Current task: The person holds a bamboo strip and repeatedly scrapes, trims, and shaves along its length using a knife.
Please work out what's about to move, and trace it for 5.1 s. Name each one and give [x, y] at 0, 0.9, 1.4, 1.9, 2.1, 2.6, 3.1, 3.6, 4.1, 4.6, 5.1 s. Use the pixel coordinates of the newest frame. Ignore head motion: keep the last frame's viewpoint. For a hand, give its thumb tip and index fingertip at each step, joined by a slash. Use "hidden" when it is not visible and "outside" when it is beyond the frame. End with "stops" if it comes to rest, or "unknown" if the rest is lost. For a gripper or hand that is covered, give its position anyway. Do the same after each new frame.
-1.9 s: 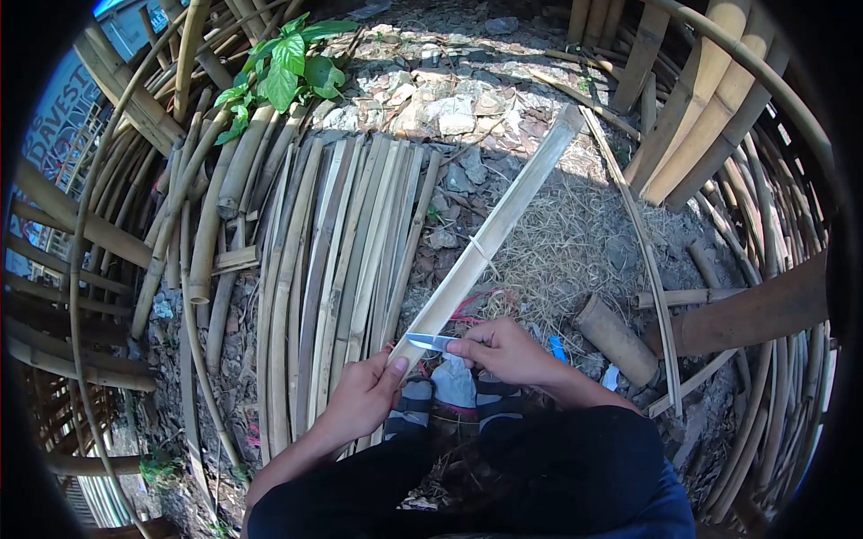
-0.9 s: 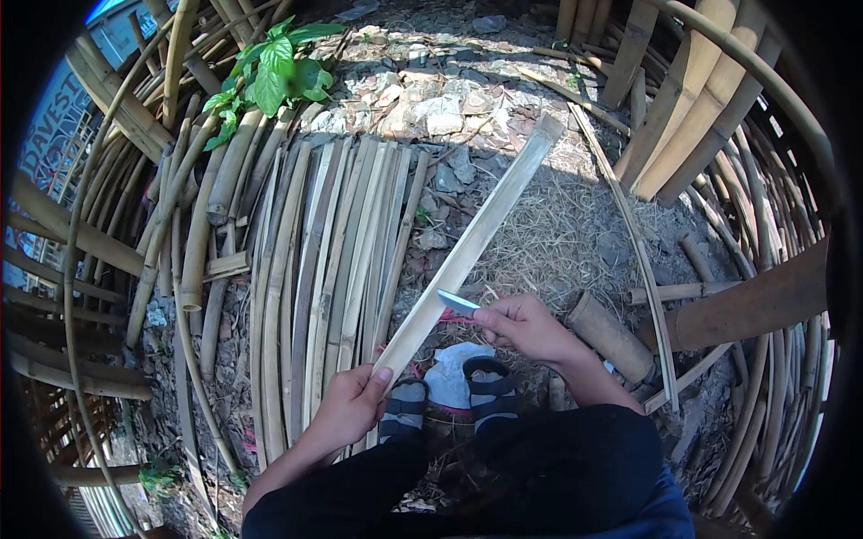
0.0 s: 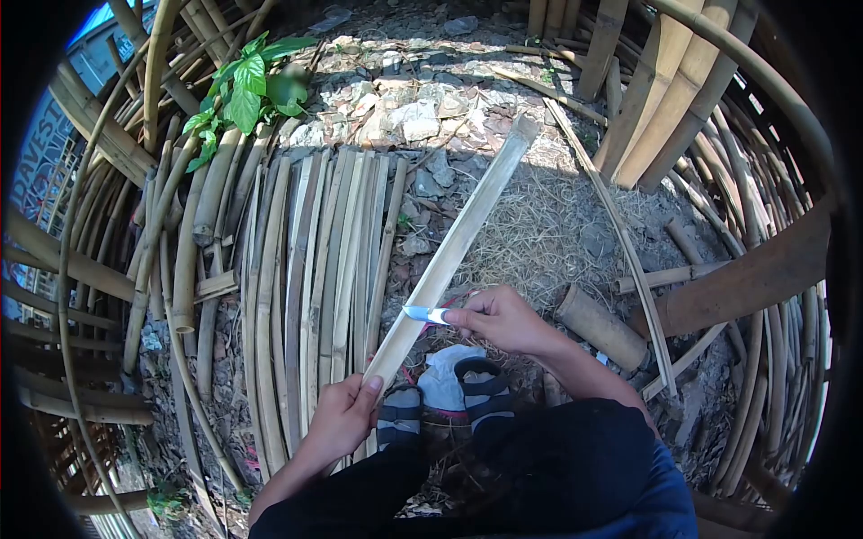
small knife with green handle: [438, 315] [496, 223] [506, 242] [396, 360] [402, 352] [413, 337] [400, 355] [419, 318] [424, 316] [413, 313] [416, 313]
left hand: [378, 378]/[378, 405] [372, 383]/[372, 410] [367, 377]/[371, 401] [388, 377]/[383, 395] [385, 378]/[377, 394] [379, 376]/[374, 395] [373, 378]/[364, 400] stops
right hand: [446, 316]/[460, 332] [508, 216]/[519, 241] [513, 248]/[508, 273] [404, 361]/[419, 382] [405, 355]/[422, 377] [423, 333]/[438, 355] [409, 355]/[428, 375] [423, 317]/[442, 343] [432, 317]/[450, 344] [422, 313]/[436, 333] [427, 313]/[448, 343]

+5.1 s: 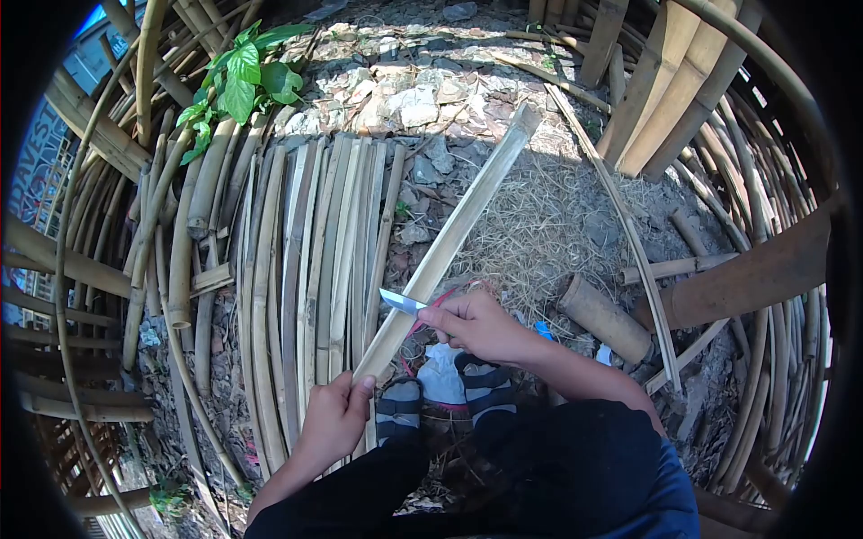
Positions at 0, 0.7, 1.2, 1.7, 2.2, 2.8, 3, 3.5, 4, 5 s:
long pale split bamboo strip: [441, 252] [426, 259] [441, 265] [446, 261] [416, 254] [418, 295] [445, 284] [421, 273] [419, 271] [417, 285]
small knife with green handle: [414, 307] [519, 204] [430, 282] [440, 279] [523, 210] [465, 250] [503, 227] [397, 369] [390, 361] [433, 290]
left hand: [369, 379]/[361, 403] [357, 381]/[349, 407] [363, 379]/[352, 405] [365, 381]/[354, 405] [351, 380]/[348, 405] [383, 364]/[397, 377] [376, 362]/[390, 375] [369, 342]/[376, 376] [372, 351]/[377, 378] [369, 358]/[376, 390]
right hand: [425, 307]/[448, 339] [514, 212]/[515, 246] [438, 286]/[453, 315] [447, 278]/[464, 304] [524, 221]/[525, 250] [439, 264]/[442, 278] [470, 240]/[472, 253] [406, 365]/[417, 385] [394, 365]/[415, 387] [430, 308]/[446, 339]

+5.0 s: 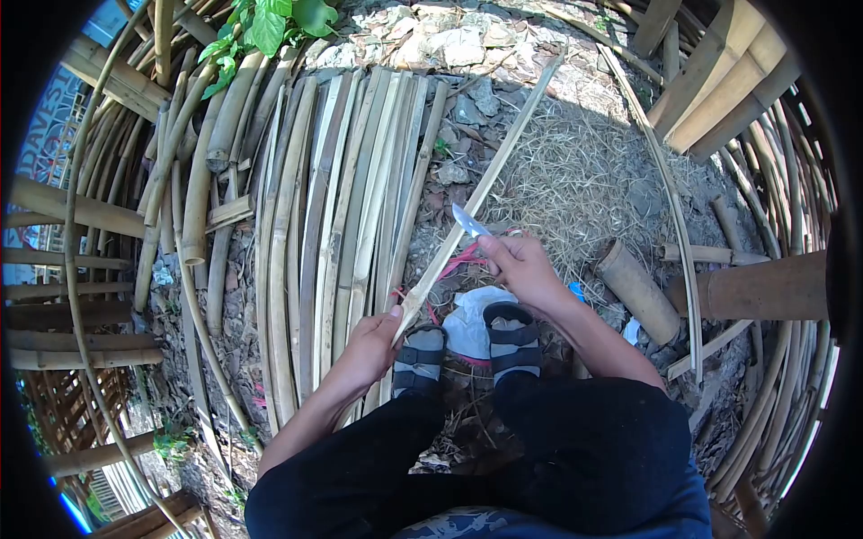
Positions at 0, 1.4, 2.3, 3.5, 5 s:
long pale split bamboo strip: [462, 224] [505, 205] [469, 192] [488, 183] [496, 190]
small knife with green handle: [479, 232] [446, 309] [495, 256] [440, 299] [499, 217]
left hand: [400, 302]/[404, 339] [425, 316]/[419, 342] [404, 305]/[401, 339] [423, 310]/[417, 314] [423, 318]/[419, 338]
right hand: [475, 251]/[487, 288] [445, 320]/[475, 313] [471, 286]/[490, 275] [441, 309]/[476, 296] [496, 235]/[520, 240]

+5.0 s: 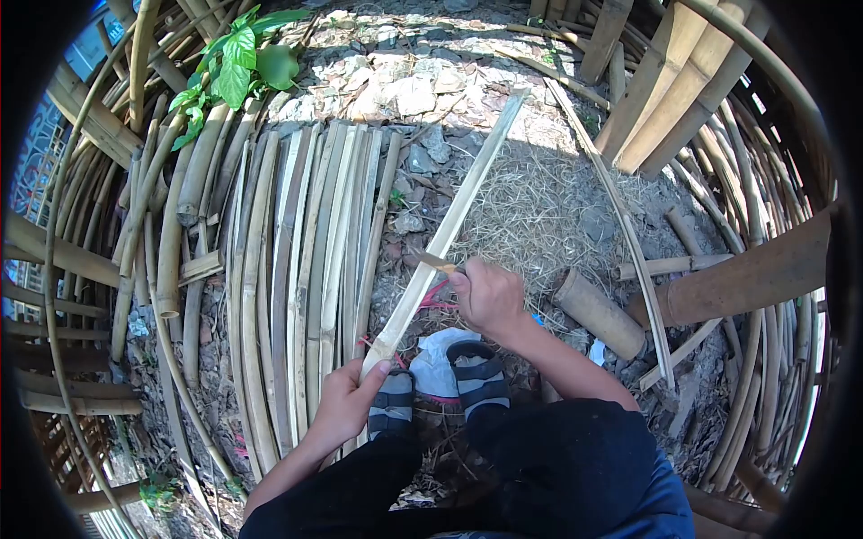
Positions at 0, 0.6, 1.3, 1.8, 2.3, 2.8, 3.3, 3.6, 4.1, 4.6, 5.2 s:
long pale split bamboo strip: [442, 240] [446, 240] [451, 239] [438, 241] [438, 229] [454, 248] [443, 247] [439, 247] [456, 257] [449, 255] [464, 253]
small knife with green handle: [446, 265] [422, 316] [470, 255] [441, 278] [460, 247] [408, 347] [418, 325] [446, 273] [510, 202] [476, 240] [498, 225]
right hand: [444, 282]/[468, 284] [422, 323]/[455, 309] [472, 266]/[489, 272] [440, 295]/[468, 292] [469, 244]/[496, 247] [420, 344]/[445, 331] [425, 326]/[448, 322] [449, 284]/[474, 287] [509, 216]/[523, 230] [475, 258]/[496, 260] [512, 218]/[529, 228]

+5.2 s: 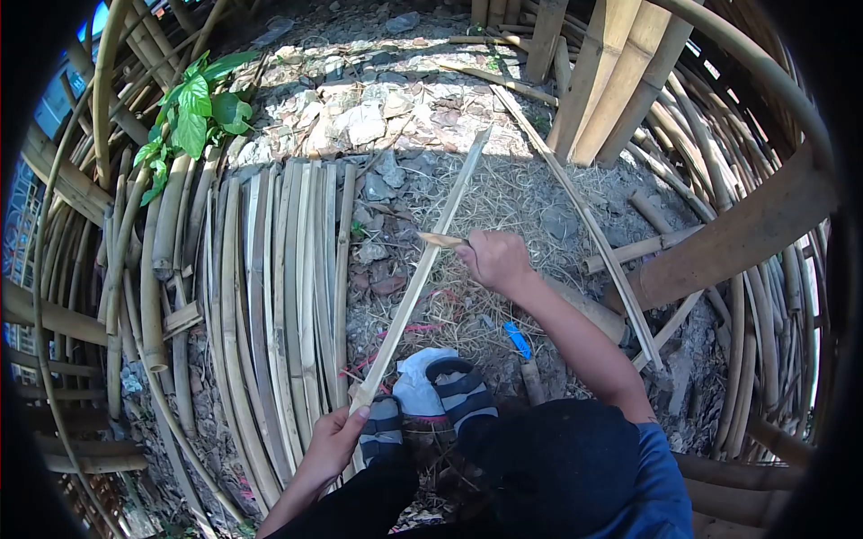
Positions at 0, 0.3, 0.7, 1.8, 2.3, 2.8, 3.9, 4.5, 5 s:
long pale split bamboo strip: [419, 276] [421, 276] [420, 280] [425, 285] [416, 283] [401, 274] [394, 289] [401, 289] [407, 290]
small knife with green handle: [450, 243] [475, 198] [479, 198] [500, 178] [449, 236] [375, 373] [412, 288] [435, 253] [453, 221]
left hand: [362, 406]/[360, 431] [364, 408]/[362, 432] [362, 409]/[364, 431] [364, 412]/[364, 439] [363, 406]/[360, 429] [365, 403]/[360, 412] [364, 408]/[356, 424] stops
right hand: [462, 235]/[483, 241] [480, 206]/[498, 216] [479, 210]/[496, 217] [497, 192]/[511, 204] [458, 242]/[477, 241] [384, 378]/[406, 363] [420, 299]/[440, 296] [441, 256]/[461, 263] [460, 228]/[478, 233]

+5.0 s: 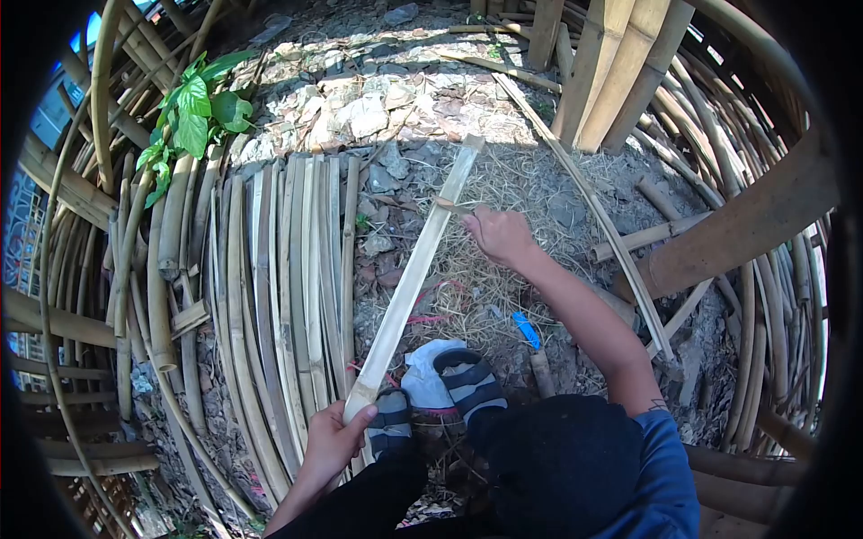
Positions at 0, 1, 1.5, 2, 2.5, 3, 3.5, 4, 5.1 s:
small knife with green handle: [457, 210] [497, 174] [400, 326] [469, 202] [472, 200] [482, 194] [498, 178] [458, 234] [376, 363]
left hand: [374, 408]/[368, 420] [373, 417]/[367, 429] [367, 408]/[362, 419] [376, 415]/[368, 429] [374, 415]/[368, 429] [374, 416]/[368, 430] [377, 418]/[369, 432] [372, 417]/[365, 433] [370, 395]/[365, 402]
right hand: [464, 218]/[483, 222] [499, 180]/[515, 192] [412, 324]/[434, 314] [476, 210]/[493, 216] [478, 209]/[492, 219] [487, 203]/[504, 210] [500, 181]/[509, 196] [470, 234]/[488, 234] [381, 375]/[407, 362]

